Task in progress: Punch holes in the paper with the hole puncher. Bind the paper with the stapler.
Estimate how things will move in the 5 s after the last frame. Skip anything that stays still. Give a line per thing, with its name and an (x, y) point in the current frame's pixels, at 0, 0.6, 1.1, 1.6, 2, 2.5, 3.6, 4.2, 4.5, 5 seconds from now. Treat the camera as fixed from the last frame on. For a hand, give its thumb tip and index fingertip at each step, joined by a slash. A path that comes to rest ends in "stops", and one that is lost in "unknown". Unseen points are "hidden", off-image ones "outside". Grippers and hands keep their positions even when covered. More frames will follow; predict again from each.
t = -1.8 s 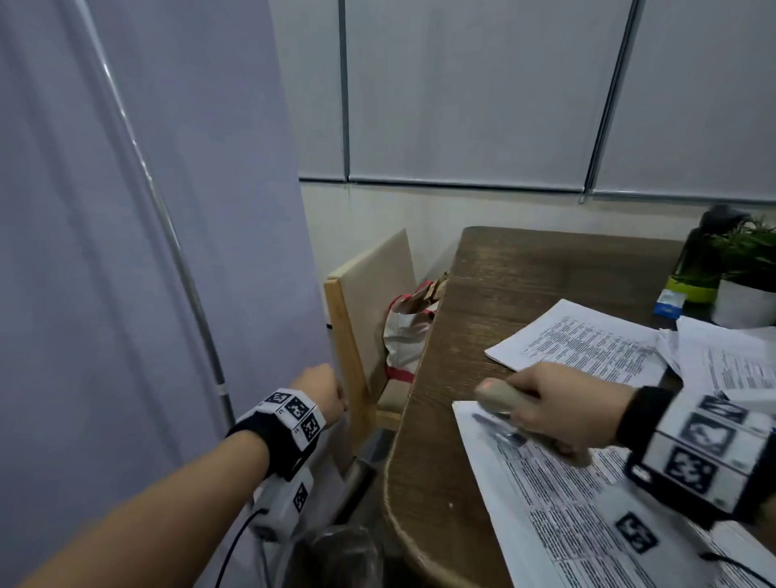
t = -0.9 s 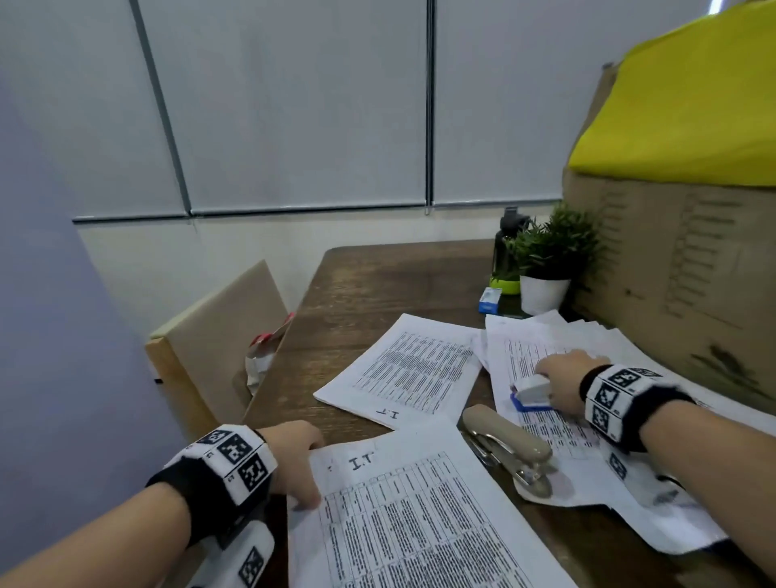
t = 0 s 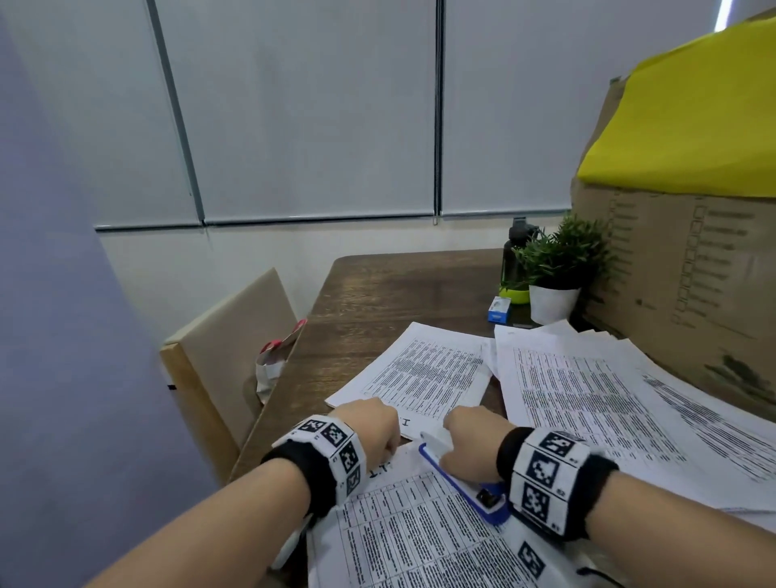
beige stapler-shaped puncher: (519, 456) (519, 456) (519, 456) (519, 456) (519, 456) (519, 456) (506, 392) (487, 359) (491, 376) (493, 383)
blue and white stapler: (463, 475) (452, 470) (451, 469) (449, 471) (444, 477) (575, 409) hidden (649, 435) stops
printed paper stack marked I.T: (418, 539) (418, 539) (418, 539) (418, 539) (418, 539) (439, 520) (383, 414) (394, 359) (399, 355) (393, 366)
left hand: (378, 442)/(380, 457) (392, 459)/(391, 455) (380, 442)/(384, 454) (176, 482)/(179, 487) (196, 460)/(196, 465) (341, 498)/(336, 470) (296, 291)/(307, 284) (315, 285)/(318, 271) (333, 289)/(325, 273) (318, 295)/(308, 276)
right hand: (444, 450)/(453, 448) (436, 448)/(449, 441) (436, 448)/(451, 442) (433, 447)/(440, 445) (428, 452)/(434, 443) (551, 379)/(564, 360) (489, 406)/(452, 380) (479, 360)/(468, 345) (482, 377)/(466, 357) (477, 386)/(461, 366)

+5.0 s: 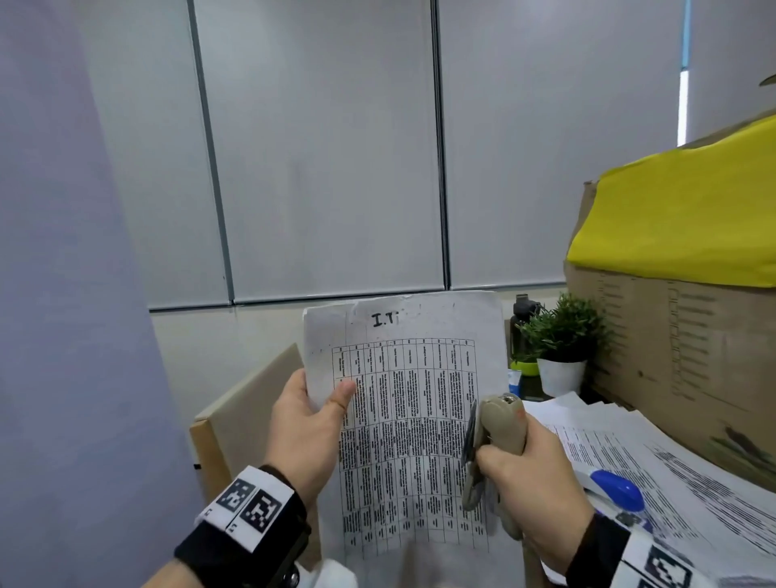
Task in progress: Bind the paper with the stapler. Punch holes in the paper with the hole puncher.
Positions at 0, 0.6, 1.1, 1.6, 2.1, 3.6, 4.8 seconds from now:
beige stapler-shaped puncher: (497, 455) (534, 359) (479, 248) (525, 441) (538, 514) stops
blue and white stapler: (610, 497) (610, 497) (610, 497) (597, 494) (590, 492) (374, 222) (390, 309)
printed paper stack marked I.T: (410, 439) (381, 441) (431, 431) (373, 441) (406, 451) (427, 431) (437, 475)
left hand: (347, 378)/(340, 363) (329, 375)/(323, 355) (375, 369)/(384, 354) (321, 381)/(320, 379) (360, 383)/(356, 384) (373, 377)/(380, 366) (393, 424)/(398, 421)
right hand: (482, 457)/(467, 438) (517, 360)/(510, 338) (450, 212)/(455, 226) (498, 437)/(508, 438) (572, 475)/(587, 468) (385, 228)/(411, 231) (384, 285)/(393, 303)

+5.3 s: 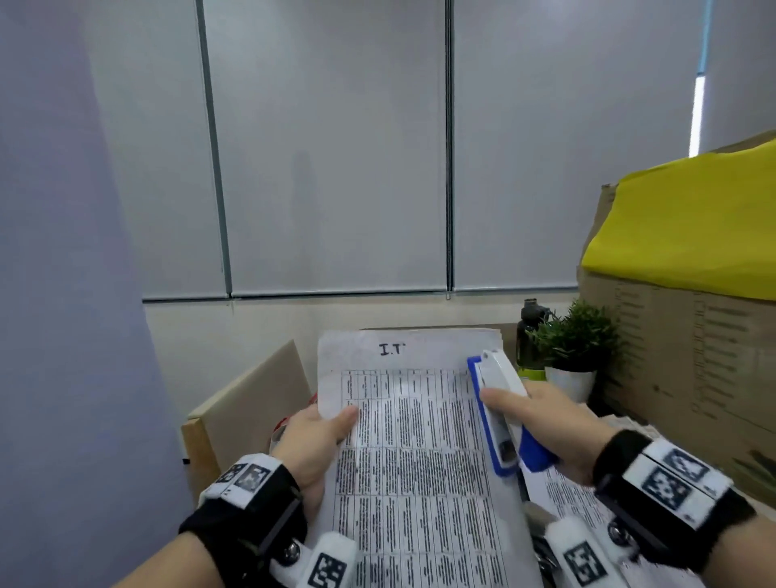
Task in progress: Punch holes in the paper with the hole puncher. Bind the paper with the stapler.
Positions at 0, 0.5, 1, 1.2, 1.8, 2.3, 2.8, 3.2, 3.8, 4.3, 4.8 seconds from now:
beige stapler-shaped puncher: (541, 537) (541, 537) (541, 537) (541, 537) (541, 537) (552, 540) (434, 557) (395, 546) (366, 514) (374, 484) (455, 546)
blue and white stapler: (507, 412) (627, 440) (624, 495) (607, 486) (608, 507) (619, 513) stops
printed paper stack marked I.T: (418, 473) (609, 506) (650, 533) (634, 510) stops
printed paper stack marked I.T: hidden (456, 462) (460, 462) (450, 476) (434, 515) (431, 576) outside outside outside outside outside
left hand: (353, 412)/(359, 414) (444, 517)/(442, 498) (449, 513)/(436, 516) (432, 511)/(417, 511) (448, 560)/(425, 564) outside outside/(329, 549) outside/(350, 541) outside/(352, 543) outside/(344, 555) outside/(323, 571)
right hand: (481, 395)/(476, 409) (619, 445)/(637, 448) (623, 503)/(633, 493) (607, 501)/(612, 497) (614, 526)/(605, 498) (553, 542)/(538, 538) (446, 551)/(433, 550) (389, 518)/(387, 529) (363, 496)/(371, 504) (375, 468)/(381, 472) (430, 516)/(451, 540)

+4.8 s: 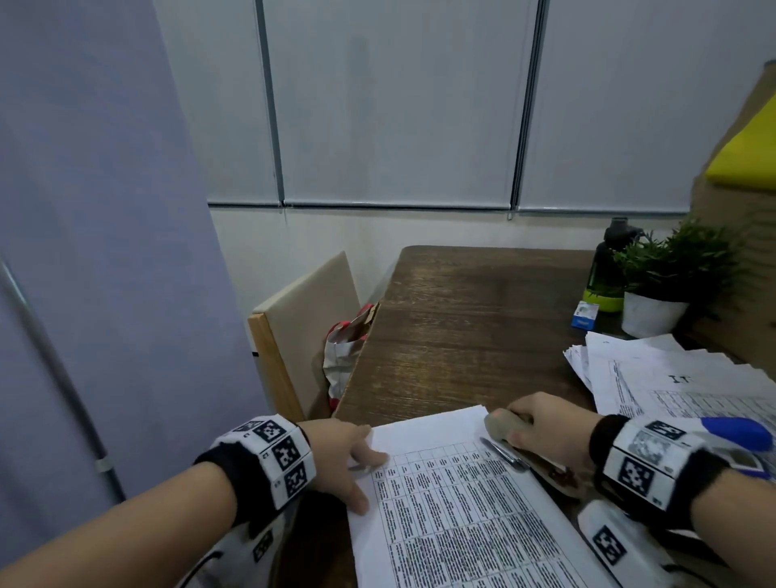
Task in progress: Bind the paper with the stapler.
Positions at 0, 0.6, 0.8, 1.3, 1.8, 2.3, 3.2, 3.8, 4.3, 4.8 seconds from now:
beige stapler-shaped puncher: (527, 449) (525, 448) (523, 442) (503, 421) (446, 425) (458, 443) (509, 460) (533, 494) (559, 506) (560, 492)
printed paper stack marked I.T: (461, 521) (472, 504) (473, 491) (478, 521) (478, 521) (478, 521) (472, 523) (484, 553) (474, 549) (473, 547)
left hand: (370, 504)/(389, 451) (380, 442)/(371, 431) (380, 423)/(372, 418) (429, 402)/(419, 386) (413, 438)/(422, 438) (443, 460)/(453, 449) (415, 517)/(441, 461) (430, 568)/(434, 475) outside/(502, 493) (377, 540)/(370, 451)
right hand: (499, 419)/(518, 443) (497, 423)/(505, 438) (505, 425)/(502, 424) (487, 412)/(481, 386) (421, 416)/(418, 402) (437, 419)/(428, 416) (492, 444)/(493, 451) (518, 477)/(521, 488) (529, 469)/(543, 501) (529, 457)/(545, 486)

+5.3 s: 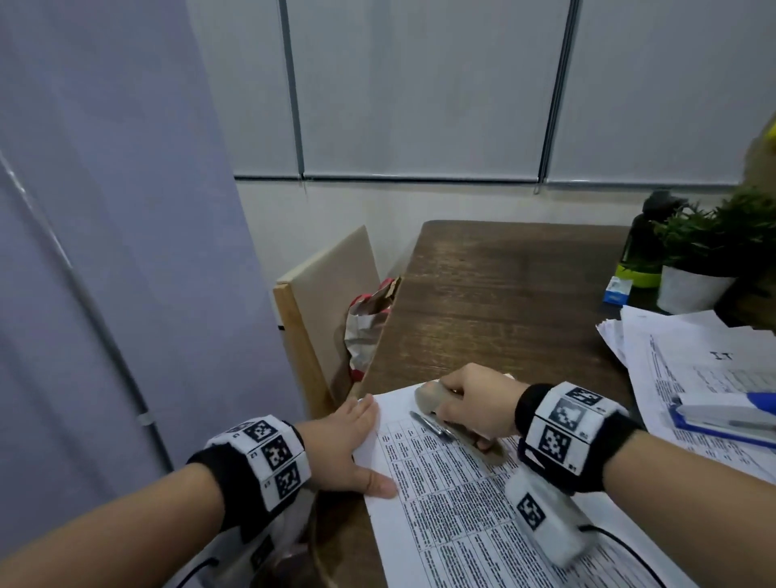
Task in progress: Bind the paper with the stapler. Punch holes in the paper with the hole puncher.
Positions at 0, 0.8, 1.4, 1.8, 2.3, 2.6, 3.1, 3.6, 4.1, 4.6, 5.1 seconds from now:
beige stapler-shaped puncher: (451, 419) (295, 407) (492, 383) (556, 384) (567, 378) stops
printed paper stack marked I.T: (491, 503) (445, 471) (445, 471) (476, 473) (389, 496) (381, 425) (554, 305) (584, 311) (615, 306) (614, 312) (546, 296)
left hand: (396, 485)/(375, 394) (285, 450)/(297, 428) (341, 415)/(324, 411) (386, 438)/(368, 431) (343, 446)/(338, 430) (333, 342)/(324, 319) (493, 210)/(430, 204) (500, 244)/(493, 228) (524, 238)/(517, 227) (522, 239)/(514, 228) (474, 225)/(455, 226)
right hand: (437, 407)/(442, 416) (278, 420)/(256, 407) (472, 365)/(475, 377) (532, 361)/(533, 355) (426, 435)/(458, 435) (442, 367)/(437, 357) (580, 265)/(585, 245) (626, 305)/(617, 279) (752, 425)/(767, 410) outside outside

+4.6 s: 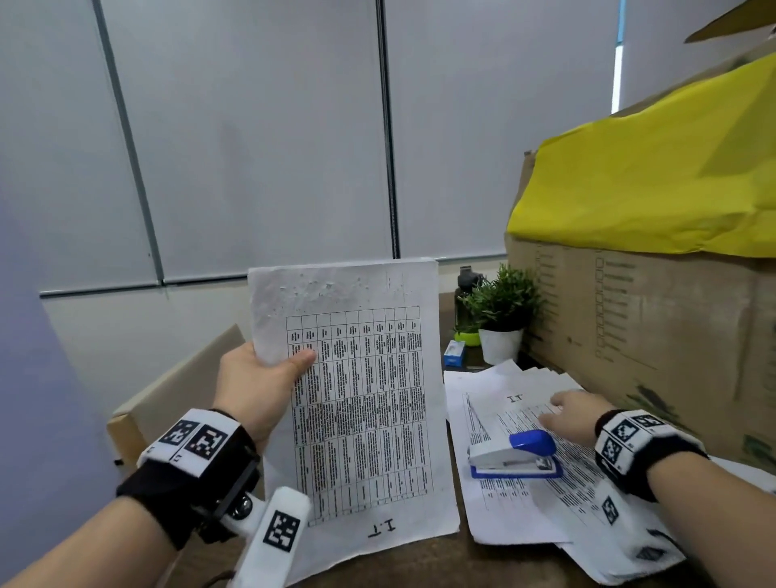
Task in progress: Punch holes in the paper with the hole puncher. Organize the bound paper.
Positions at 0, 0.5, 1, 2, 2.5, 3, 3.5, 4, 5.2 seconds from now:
beige stapler-shaped puncher: (403, 454) (403, 454) (406, 462) (436, 472) stops
blue and white stapler: (514, 455) (514, 457) hidden hidden (487, 343) (386, 436) (442, 174) (330, 218) (428, 428)
printed paper stack marked I.T: (358, 412) (322, 403) (308, 406) (296, 409) (320, 404) (316, 424) (312, 420) (320, 425) (280, 472)
left hand: (312, 350)/(304, 341) (278, 340)/(265, 341) (269, 348)/(258, 349) (256, 344)/(252, 343) (276, 339)/(270, 338) (281, 360)/(272, 350) (277, 352)/(270, 336) (294, 367)/(294, 351) (230, 426)/(233, 421)
right hand: (538, 417)/(550, 415) (558, 471)/(560, 470) (394, 447)/(412, 436) (423, 445)/(439, 420) (466, 361)/(475, 345) (368, 450)/(359, 388) (391, 153)/(433, 139) (283, 219)/(316, 237) (404, 416)/(420, 405)

